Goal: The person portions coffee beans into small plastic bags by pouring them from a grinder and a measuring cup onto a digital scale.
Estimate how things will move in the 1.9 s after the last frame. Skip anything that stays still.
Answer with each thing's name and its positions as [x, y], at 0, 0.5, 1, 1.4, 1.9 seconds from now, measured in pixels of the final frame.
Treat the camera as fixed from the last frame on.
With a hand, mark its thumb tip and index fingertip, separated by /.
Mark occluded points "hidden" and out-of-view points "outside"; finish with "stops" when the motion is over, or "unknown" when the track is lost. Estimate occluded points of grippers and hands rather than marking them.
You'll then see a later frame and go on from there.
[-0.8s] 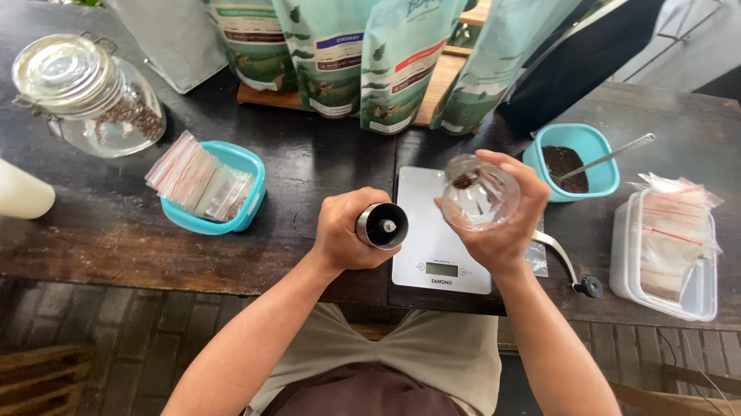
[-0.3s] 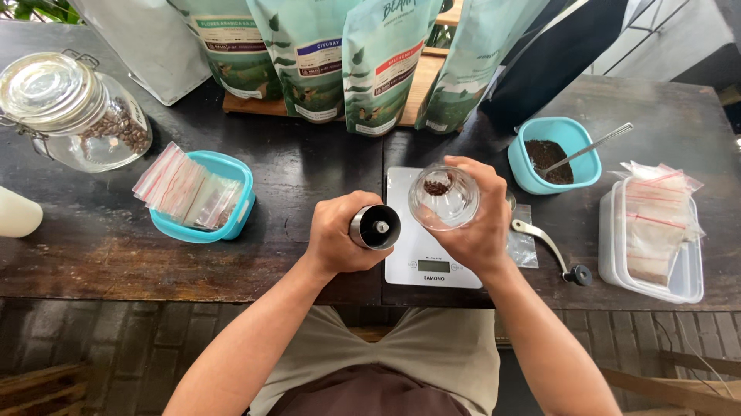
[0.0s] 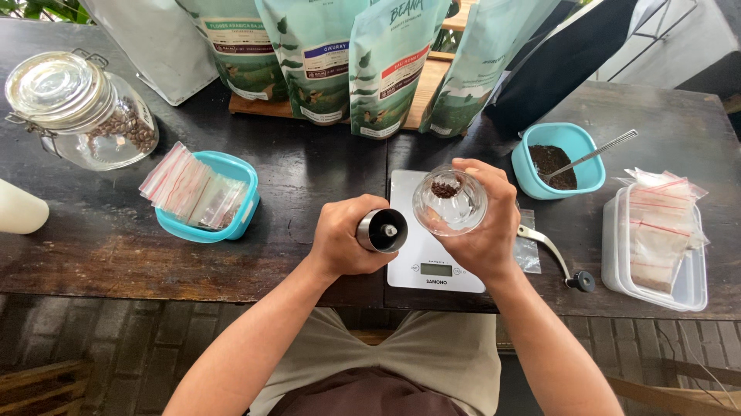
clear glass measuring cup: [449, 201] [444, 201] [420, 195] [410, 198] [406, 200]
right hand: [420, 205]/[471, 173] [423, 198]/[446, 172] [422, 203]/[406, 192] [419, 196]/[393, 198] [409, 201]/[383, 203]

